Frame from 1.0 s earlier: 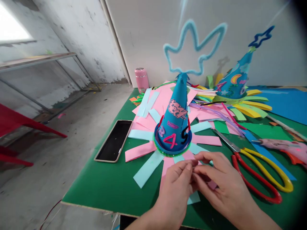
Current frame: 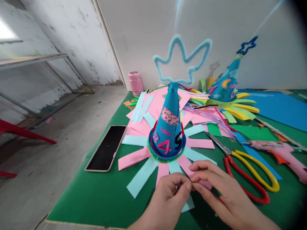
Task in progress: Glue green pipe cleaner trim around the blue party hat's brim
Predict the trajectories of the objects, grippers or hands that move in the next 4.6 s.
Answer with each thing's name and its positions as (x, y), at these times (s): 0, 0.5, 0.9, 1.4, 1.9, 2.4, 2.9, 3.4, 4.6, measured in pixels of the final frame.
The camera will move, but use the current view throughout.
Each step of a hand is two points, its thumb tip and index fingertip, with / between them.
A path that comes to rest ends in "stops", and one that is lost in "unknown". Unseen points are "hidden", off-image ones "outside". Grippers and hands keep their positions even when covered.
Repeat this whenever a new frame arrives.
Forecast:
red and yellow handled scissors: (237, 163) (237, 163) (237, 163) (234, 160) (235, 159) (242, 202) (220, 202) (219, 200) (216, 192)
thin string of small pearl beads: (191, 183) (189, 177) (183, 174) (178, 168) (179, 170) (180, 170) (174, 174) (174, 172) (166, 171)
left hand: (195, 180)/(193, 196) (194, 176)/(192, 191) (185, 167)/(185, 179) (177, 164)/(178, 173) (180, 170)/(181, 175) (179, 170)/(183, 176) (173, 177)/(179, 177) (174, 174)/(182, 178) (175, 167)/(171, 179)
right hand: (197, 186)/(190, 185) (198, 178)/(188, 178) (245, 165)/(243, 155) (249, 166)/(245, 161) (248, 163)/(249, 166) (253, 226)/(240, 184) (223, 223)/(213, 185) (222, 220)/(214, 184) (226, 208)/(218, 179)

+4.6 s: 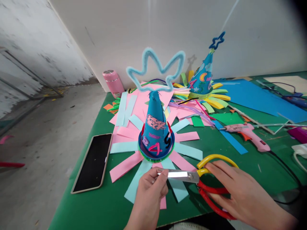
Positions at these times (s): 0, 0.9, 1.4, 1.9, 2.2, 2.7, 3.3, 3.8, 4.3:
red and yellow handled scissors: (204, 180) (207, 177) (218, 175) (230, 157) (234, 160) stops
thin string of small pearl beads: (160, 174) (161, 170) (147, 170) (160, 176) (169, 181) (170, 182) (175, 178) (175, 176) (181, 178)
left hand: (167, 168)/(165, 179) (170, 166)/(169, 171) (160, 166)/(159, 172) (174, 172)/(172, 180) (184, 178)/(180, 188) (183, 179)/(178, 188) (183, 178)/(181, 184) (180, 181)/(180, 183) (180, 181)/(181, 192)
right hand: (212, 189)/(204, 168) (214, 184)/(207, 166) (223, 182)/(216, 164) (234, 164)/(233, 153) (192, 183)/(181, 176) (184, 182)/(178, 184) (185, 167)/(186, 178) (186, 167)/(187, 178) (188, 174)/(188, 184)

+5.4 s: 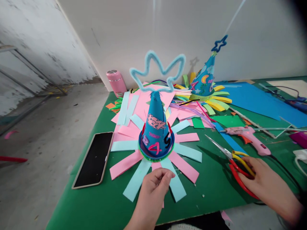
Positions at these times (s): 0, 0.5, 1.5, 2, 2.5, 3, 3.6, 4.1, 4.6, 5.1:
red and yellow handled scissors: (235, 162) (223, 196) (216, 191) (217, 190) (217, 190) (220, 186) (225, 161) (225, 156) (227, 159) (227, 159)
thin string of small pearl beads: (172, 174) (175, 173) (169, 185) (169, 184) (169, 184) (182, 178) (172, 168) (168, 177) stops
left hand: (172, 171)/(174, 179) (172, 168)/(175, 178) (179, 185)/(185, 190) (183, 184)/(185, 191) (183, 187)/(183, 194) (183, 178)/(185, 185) (171, 164)/(175, 172) (171, 163)/(176, 172) (170, 165)/(174, 175) (167, 162)/(172, 172)
right hand: (238, 169)/(240, 160) (224, 209)/(219, 180) (218, 200)/(209, 174) (222, 202)/(210, 178) (224, 202)/(212, 178) (219, 196)/(212, 175) (223, 169)/(225, 156) (219, 165)/(218, 157) (190, 157)/(186, 158) (187, 154)/(185, 157)

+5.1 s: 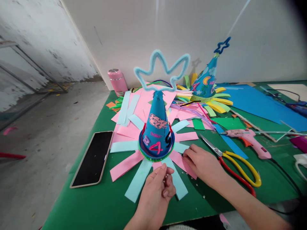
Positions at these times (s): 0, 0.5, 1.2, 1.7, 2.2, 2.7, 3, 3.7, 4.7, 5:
thin string of small pearl beads: (166, 179) (170, 176) (173, 175) (173, 172) (173, 171) (174, 170) (175, 168) (180, 174) (172, 175) (172, 174)
left hand: (167, 163)/(172, 173) (168, 163)/(177, 167) (171, 165)/(178, 163) (174, 165)/(178, 162) (172, 163)/(181, 166) (176, 167)/(179, 169) (173, 166)/(175, 176) (181, 173)/(183, 189) (172, 162)/(175, 167) (174, 164)/(178, 166)
right hand: (187, 156)/(185, 158) (196, 162)/(195, 167) (181, 183)/(177, 180) (178, 176)/(175, 174) (180, 176)/(177, 182) (176, 176)/(174, 177) (183, 176)/(178, 171) (184, 175)/(181, 181) (183, 178)/(180, 181) (179, 180)/(173, 176)

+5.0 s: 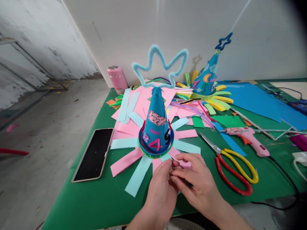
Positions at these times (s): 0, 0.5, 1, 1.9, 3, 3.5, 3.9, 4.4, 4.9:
thin string of small pearl beads: (170, 170) (173, 174) (175, 174) (172, 171) (183, 164) (184, 166) (185, 170) (188, 170) (189, 170)
left hand: (173, 160)/(176, 162) (175, 161)/(180, 161) (176, 161)/(181, 162) (173, 160)/(178, 163) (184, 171)/(182, 183) (184, 172)/(183, 186) (184, 173)/(181, 186) (184, 180)/(182, 190) (179, 175)/(182, 179)
right hand: (177, 176)/(171, 172) (180, 171)/(175, 168) (183, 166)/(180, 170) (182, 161)/(182, 168) (183, 154)/(185, 165) (186, 155)/(186, 163) (187, 154)/(188, 156) (194, 147)/(195, 147) (194, 144)/(193, 142)

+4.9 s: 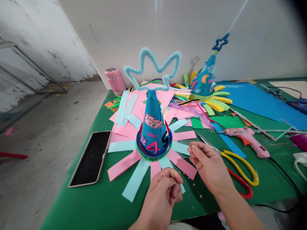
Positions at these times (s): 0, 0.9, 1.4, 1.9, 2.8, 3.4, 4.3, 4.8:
red and yellow handled scissors: (226, 160) (226, 160) (226, 160) (226, 160) (226, 160) (223, 159) (228, 184) (216, 192)
thin string of small pearl beads: (187, 174) (181, 165) (179, 165) (188, 169) (181, 166) (180, 166) (179, 171) (181, 175)
left hand: (177, 180)/(180, 183) (179, 160)/(178, 172) (178, 161)/(177, 172) (181, 170)/(180, 181) (186, 168)/(182, 173) (177, 164)/(176, 172) (177, 166)/(175, 174) (184, 174)/(182, 179)
right hand: (192, 147)/(191, 144) (183, 163)/(178, 153) (183, 160)/(179, 161) (199, 146)/(198, 156) (183, 163)/(184, 172) (223, 162)/(221, 155) (240, 208)/(228, 178) (230, 219)/(216, 178)

